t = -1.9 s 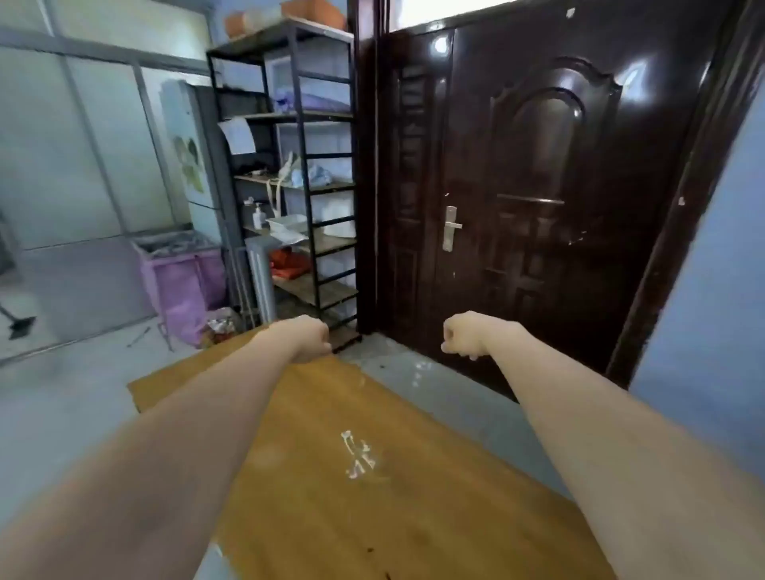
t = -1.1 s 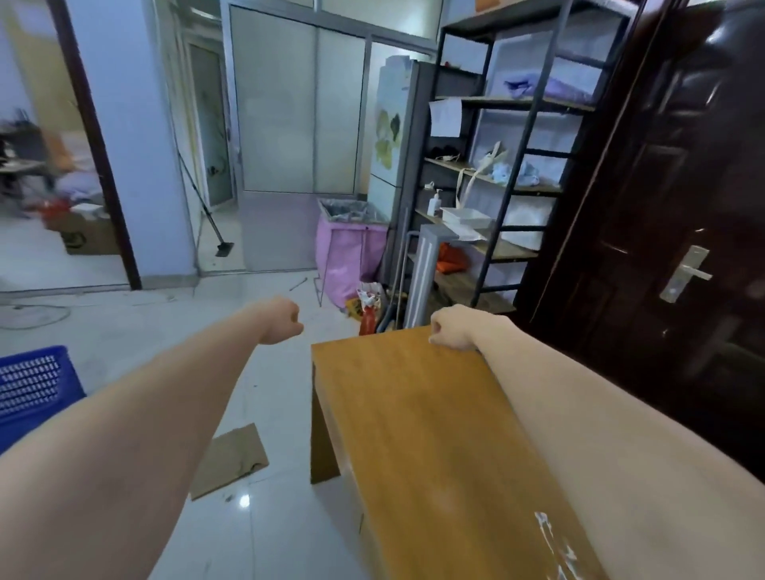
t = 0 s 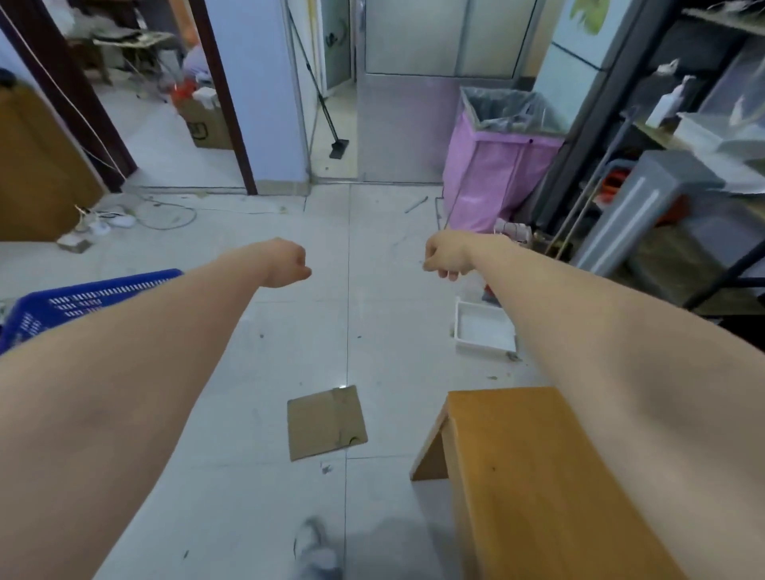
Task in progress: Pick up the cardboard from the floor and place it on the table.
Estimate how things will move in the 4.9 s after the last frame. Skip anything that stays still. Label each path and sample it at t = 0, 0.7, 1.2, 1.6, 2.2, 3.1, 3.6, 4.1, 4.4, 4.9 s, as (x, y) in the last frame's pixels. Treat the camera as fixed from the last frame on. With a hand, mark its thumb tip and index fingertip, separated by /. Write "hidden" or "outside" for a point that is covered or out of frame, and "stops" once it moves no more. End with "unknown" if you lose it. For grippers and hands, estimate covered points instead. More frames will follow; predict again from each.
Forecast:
brown cardboard box: (326, 422) (326, 422) (326, 422) (326, 422) (326, 419) (311, 274) outside outside outside hidden
left hand: (308, 267)/(295, 267) (287, 270)/(283, 276) (300, 384)/(298, 392) (307, 428)/(307, 434) (298, 427)/(284, 431) (282, 265)/(269, 270) outside outside outside unknown
right hand: (425, 266)/(436, 272) (351, 273)/(357, 279) (352, 356)/(355, 363) (359, 403)/(361, 407) (356, 407)/(366, 403) (346, 265)/(348, 266) outside outside outside unknown

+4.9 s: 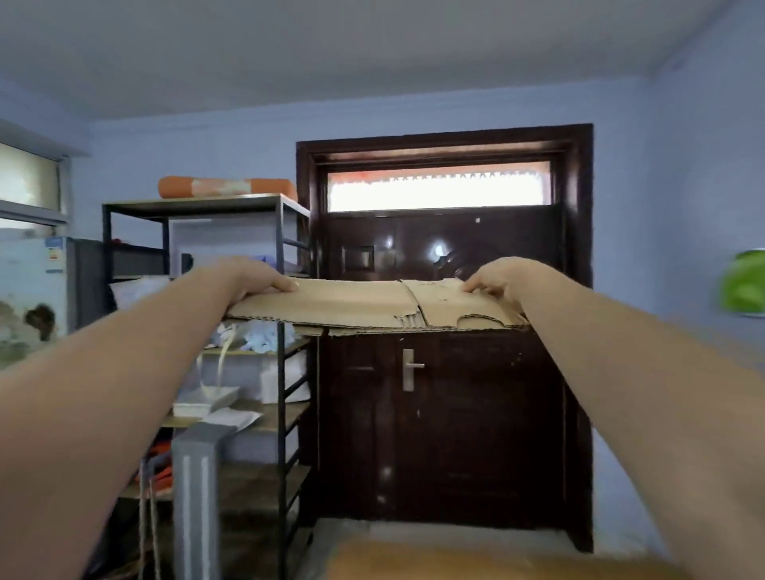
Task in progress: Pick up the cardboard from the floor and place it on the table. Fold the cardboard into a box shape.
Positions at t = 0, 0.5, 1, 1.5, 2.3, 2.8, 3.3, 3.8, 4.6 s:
brown cardboard box: (378, 306) outside outside outside outside outside outside outside outside
left hand: (304, 295)/(280, 290) outside/(701, 295) outside outside outside outside outside outside outside
right hand: (464, 291)/(475, 291) outside outside outside outside outside outside outside outside

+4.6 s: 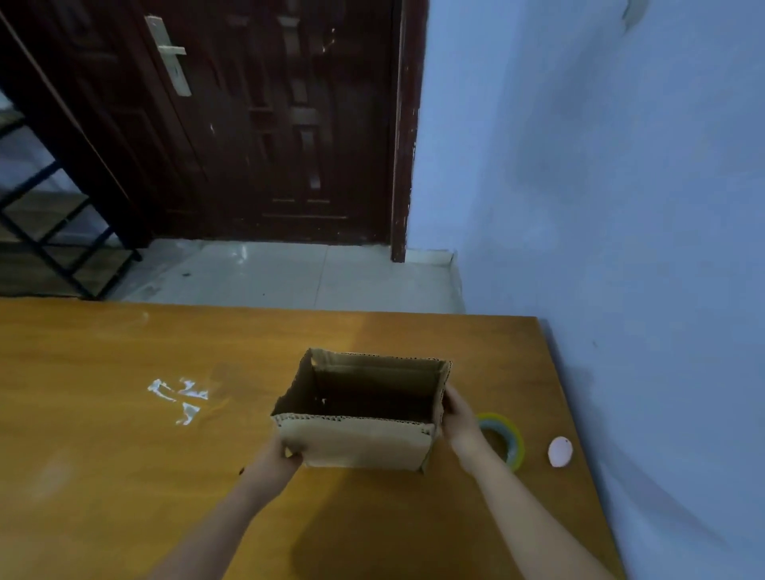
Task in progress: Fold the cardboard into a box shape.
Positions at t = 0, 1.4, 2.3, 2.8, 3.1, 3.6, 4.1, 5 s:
brown cardboard box: (362, 410) (358, 410) (356, 407) (354, 416) (355, 418) (359, 416) (356, 407) (356, 426)
left hand: (294, 454)/(296, 438) (313, 368)/(320, 334) (313, 354)/(320, 347) (310, 374)/(313, 367) (300, 367)/(314, 374) (317, 381)/(315, 375) (310, 384)/(304, 361) (302, 389)/(294, 399)
right hand: (433, 401)/(421, 380) (405, 435)/(437, 377) (395, 420)/(413, 385) (414, 389)/(412, 410) (427, 379)/(427, 391) (434, 378)/(430, 370) (425, 377)/(431, 369) (427, 405)/(424, 398)

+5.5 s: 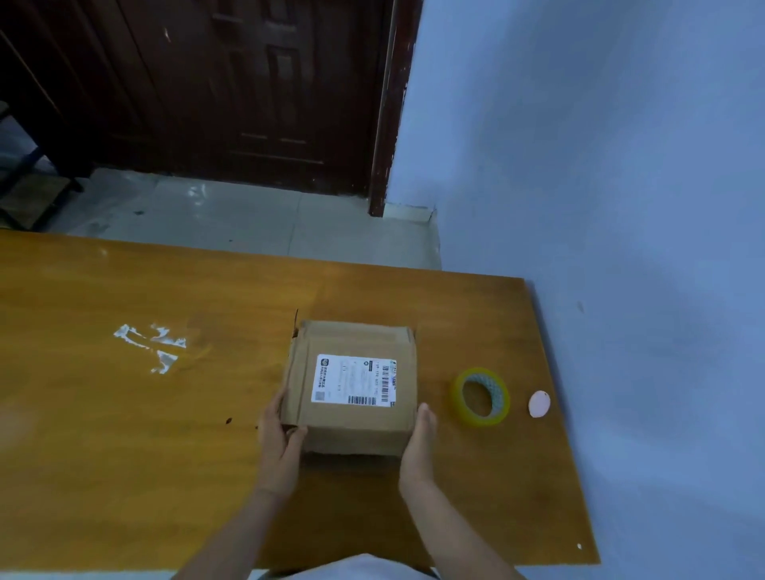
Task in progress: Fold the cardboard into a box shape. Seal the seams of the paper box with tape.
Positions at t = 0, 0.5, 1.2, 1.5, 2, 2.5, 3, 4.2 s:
brown cardboard box: (354, 387) (348, 390) (346, 412) (348, 414) (340, 385) (343, 386) (351, 384) (360, 376)
left hand: (303, 425)/(287, 386) (287, 352)/(288, 327) (281, 363)/(278, 371) (276, 364)/(273, 373) (269, 341)/(263, 339) (359, 400)/(359, 341) (368, 392)/(357, 339) (370, 386)/(356, 337)
right hand: (417, 402)/(415, 398) (416, 356)/(426, 325) (416, 369)/(419, 377) (415, 358)/(424, 367) (409, 384)/(411, 391) (410, 380)/(416, 372) (376, 355)/(387, 328) (447, 376)/(460, 368)

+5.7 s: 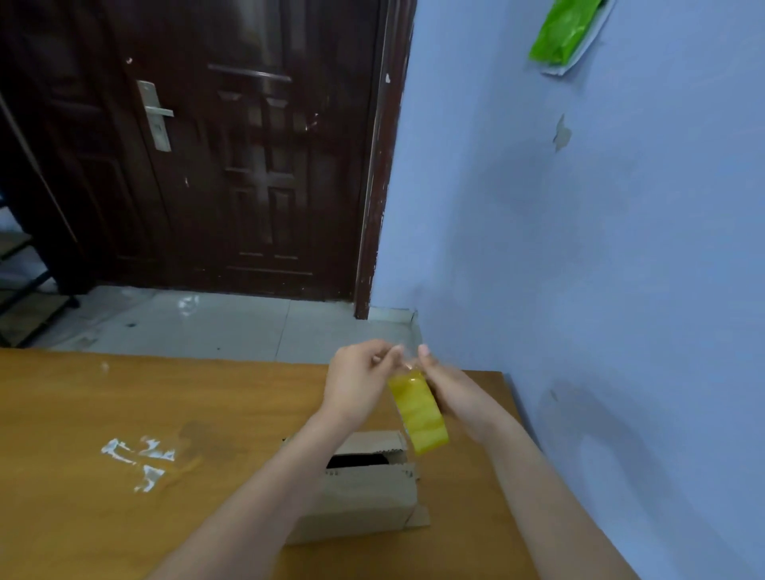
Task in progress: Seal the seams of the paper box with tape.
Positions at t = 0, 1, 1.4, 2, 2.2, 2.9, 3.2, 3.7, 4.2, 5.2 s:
yellow roll of clear tape: (418, 411) (408, 377) (416, 378) (385, 404) (390, 394) (423, 410) (416, 427) (401, 446) (424, 449) (438, 433)
left hand: (398, 346)/(400, 369) (342, 371)/(354, 374) (353, 380)/(363, 381) (347, 427)/(358, 421) (351, 418)/(362, 412) (318, 420)/(324, 424) (311, 441)/(316, 443) (304, 460)/(311, 462) (303, 459)/(302, 455) (300, 455)/(310, 457)
right hand: (413, 348)/(385, 360) (418, 357)/(424, 348) (427, 360)/(426, 360) (396, 399)/(386, 364) (402, 389)/(391, 351) (425, 402)/(414, 369) (418, 422)/(407, 389) (418, 467)/(405, 432) (427, 436)/(416, 413) (475, 438)/(439, 404)

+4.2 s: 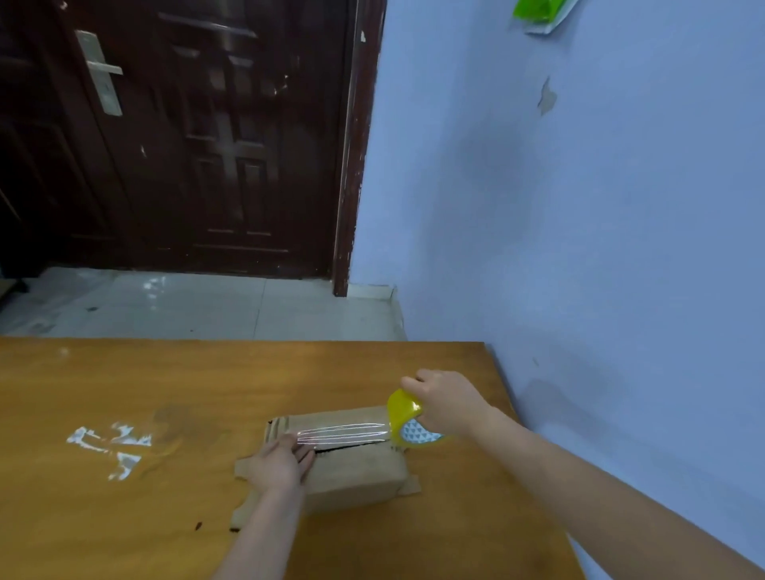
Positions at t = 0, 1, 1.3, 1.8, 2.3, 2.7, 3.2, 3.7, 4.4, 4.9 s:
yellow roll of clear tape: (416, 419) (430, 402) (450, 394) (446, 400) (444, 408) (453, 401) (432, 415) (425, 418) (421, 409) (442, 403)
left hand: (291, 437)/(290, 433) (289, 432)/(299, 434) (293, 431)/(301, 432) (287, 435)/(297, 437) (290, 436)/(300, 436) (290, 434)/(298, 432) (271, 439)/(281, 428) (264, 434)/(281, 427) (258, 443)/(263, 446) (254, 442)/(260, 445)
right hand: (419, 406)/(407, 384) (466, 405)/(430, 374) (463, 401)/(463, 361) (463, 396)/(449, 364) (471, 419)/(454, 381) (480, 418)/(462, 378) (462, 436)/(444, 396) (450, 437)/(433, 397) (458, 423)/(432, 387) (476, 404)/(447, 382)

